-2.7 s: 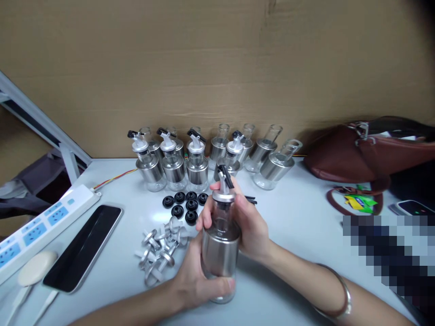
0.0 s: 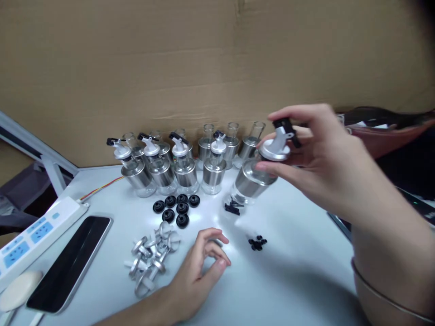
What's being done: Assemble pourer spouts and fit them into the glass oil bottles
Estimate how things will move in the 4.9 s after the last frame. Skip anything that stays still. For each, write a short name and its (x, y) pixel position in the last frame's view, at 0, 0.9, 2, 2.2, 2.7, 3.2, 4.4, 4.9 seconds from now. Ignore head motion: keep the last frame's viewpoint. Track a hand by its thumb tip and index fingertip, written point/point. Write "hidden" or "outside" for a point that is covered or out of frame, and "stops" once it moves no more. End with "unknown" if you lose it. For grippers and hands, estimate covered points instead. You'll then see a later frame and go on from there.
glass oil bottle with steel sleeve: (254, 178) (238, 167) stops
assembled pourer spout with black lever: (278, 143) (249, 140) stops
silver spout body: hidden hidden (210, 228) (215, 228) (215, 229) (213, 235) (217, 237) (222, 241)
left hand: (223, 256)/(223, 237) (217, 271)/(218, 289) (205, 234)/(199, 229) (207, 236)/(207, 226) (217, 248)/(215, 229) (218, 250)/(213, 239) (223, 253)/(225, 238) (226, 261)/(229, 242)
right hand: (256, 165)/(267, 120) (216, 182)/(206, 187) (220, 235)/(227, 250) (217, 238)/(228, 254) (216, 243)/(223, 254) (249, 227)/(250, 236) (236, 224)/(236, 226) (232, 224)/(240, 227)

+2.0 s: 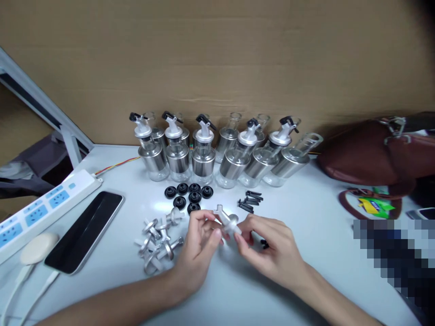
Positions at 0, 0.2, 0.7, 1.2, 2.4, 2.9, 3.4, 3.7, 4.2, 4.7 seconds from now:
silver spout body: (228, 222) (232, 222) (231, 223) (228, 229) (231, 231) (237, 236) stops
left hand: (221, 227)/(214, 221) (222, 229)/(222, 219) (230, 242)/(232, 224) (231, 244)/(229, 233) (236, 248)/(241, 234) (239, 257)/(245, 239) stops
right hand: (238, 231)/(245, 247) (234, 233)/(245, 251) (233, 238)/(237, 250) (266, 227)/(266, 236) (253, 221)/(252, 224) (250, 221)/(260, 225) (249, 223)/(254, 227) stops

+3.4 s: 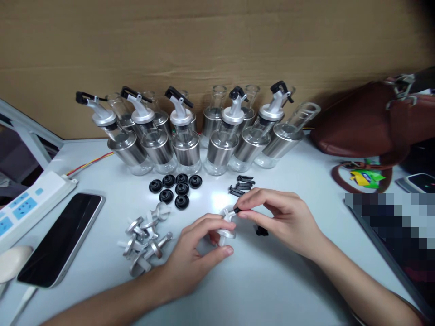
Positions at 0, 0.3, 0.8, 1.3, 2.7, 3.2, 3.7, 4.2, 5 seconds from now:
silver spout body: (227, 226) (226, 228) (226, 227) (226, 226) (231, 235) (235, 236) (238, 229) (255, 208) (254, 205)
small black spout tip cap: (237, 210) (236, 210) (236, 210) (236, 210) (239, 218) (242, 220) hidden hidden hidden
black ribbed rubber stopper: (181, 188) (181, 188) (181, 188) (181, 188) (181, 188) (181, 188) (181, 188) (183, 188) (192, 201)
left hand: (230, 248)/(236, 230) (229, 248)/(235, 232) (231, 248)/(236, 231) (229, 247)/(236, 231) (235, 253)/(244, 243) (236, 256)/(249, 248) (228, 251)/(223, 224) (184, 196)/(189, 185) (183, 200)/(186, 208)
right hand: (238, 213)/(244, 216) (237, 214)/(243, 217) (237, 212)/(244, 217) (236, 212)/(243, 219) (238, 214)/(228, 222) (236, 209)/(232, 227) (231, 210)/(239, 217) (252, 193)/(258, 201) (256, 194)/(260, 198)

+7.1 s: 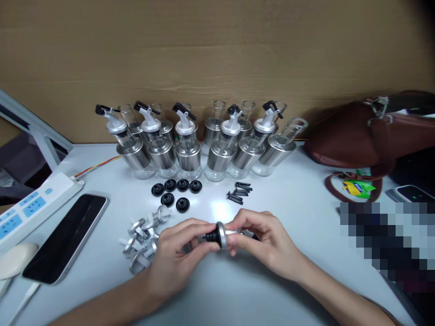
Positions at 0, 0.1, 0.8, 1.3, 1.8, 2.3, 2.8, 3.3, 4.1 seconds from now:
silver spout body: (224, 235) (222, 234) (224, 244) (219, 252) (223, 257) (223, 261) (224, 265) (223, 263) (216, 224)
small black spout tip cap: hidden hidden hidden (221, 265) (227, 283) (230, 287) (232, 296) (234, 288) (211, 213)
black ribbed rubber stopper: (213, 235) (212, 235) (216, 234) (216, 233) (221, 240) (220, 243) (221, 248) (219, 246) (219, 238)
left hand: (218, 239)/(221, 233) (216, 238)/(219, 232) (221, 246)/(212, 230) (220, 242)/(213, 236) (224, 255)/(225, 239) (226, 263)/(223, 241) (225, 270)/(223, 254) (224, 274)/(222, 240) (218, 245)/(220, 221)
right hand: (222, 237)/(226, 239) (221, 238)/(225, 238) (218, 228)/(216, 237) (224, 240)/(214, 226) (224, 255)/(222, 240) (223, 274)/(226, 247) (226, 272)/(225, 253) (225, 271)/(218, 243) (233, 238)/(220, 238)

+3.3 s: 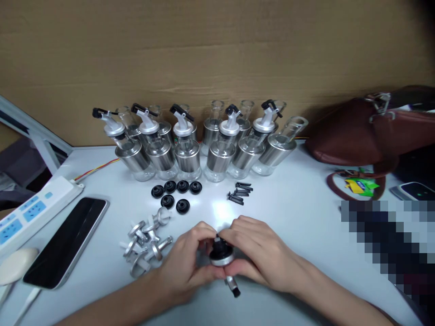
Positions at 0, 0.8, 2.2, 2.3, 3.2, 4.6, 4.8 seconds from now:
silver spout body: (224, 266) (217, 226) (219, 230) (220, 230) (220, 232) (222, 236) (206, 220)
small black spout tip cap: (236, 292) (212, 215) stops
black ribbed rubber stopper: (220, 248) (220, 240) (219, 244) (219, 244) (219, 246) (221, 254) (205, 234)
black spout lever: (235, 199) (235, 199) (236, 203) (235, 203) (223, 213) (220, 213) (217, 206)
left hand: (225, 278)/(223, 242) (219, 247)/(221, 222) (222, 250)/(228, 220) (222, 249)/(232, 227) (220, 249)/(231, 234) (223, 259)/(233, 240) (205, 241)/(210, 218)
right hand: (226, 275)/(219, 245) (234, 240)/(221, 240) (250, 205)/(245, 208) (249, 205)/(245, 207) (231, 218)/(232, 221) (230, 237)/(230, 252) (229, 220)/(221, 218)

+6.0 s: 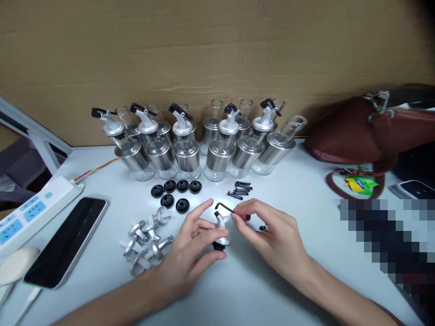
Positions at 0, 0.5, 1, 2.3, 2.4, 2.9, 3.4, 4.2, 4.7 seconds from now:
silver spout body: (222, 231) (219, 229) (221, 232) (220, 231) (220, 230) (218, 234) (218, 240) (218, 237) (260, 203)
small black spout tip cap: (217, 215) (214, 211) (216, 212) (216, 213) (216, 213) (211, 216) (212, 221) (209, 220) hidden
black ribbed rubber stopper: (219, 246) (217, 244) (218, 247) (217, 247) (217, 246) (218, 249) (220, 255) (217, 252) hidden
black spout lever: (225, 207) (221, 211) (224, 213) (222, 214) (222, 215) (218, 218) (217, 218) (215, 220) (273, 191)
left hand: (222, 251)/(232, 235) (219, 249)/(229, 234) (221, 254)/(229, 236) (221, 252)/(226, 234) (222, 255)/(225, 235) (224, 259)/(225, 237) (226, 266)/(212, 227) (224, 265)/(207, 258) (216, 257)/(225, 240)
right hand: (238, 213)/(237, 222) (232, 222)/(234, 233) (235, 220)/(240, 233) (220, 249)/(229, 234) (220, 249)/(229, 235) (219, 247)/(228, 244) (219, 258)/(224, 249) (216, 252)/(223, 240) (256, 212)/(265, 190)

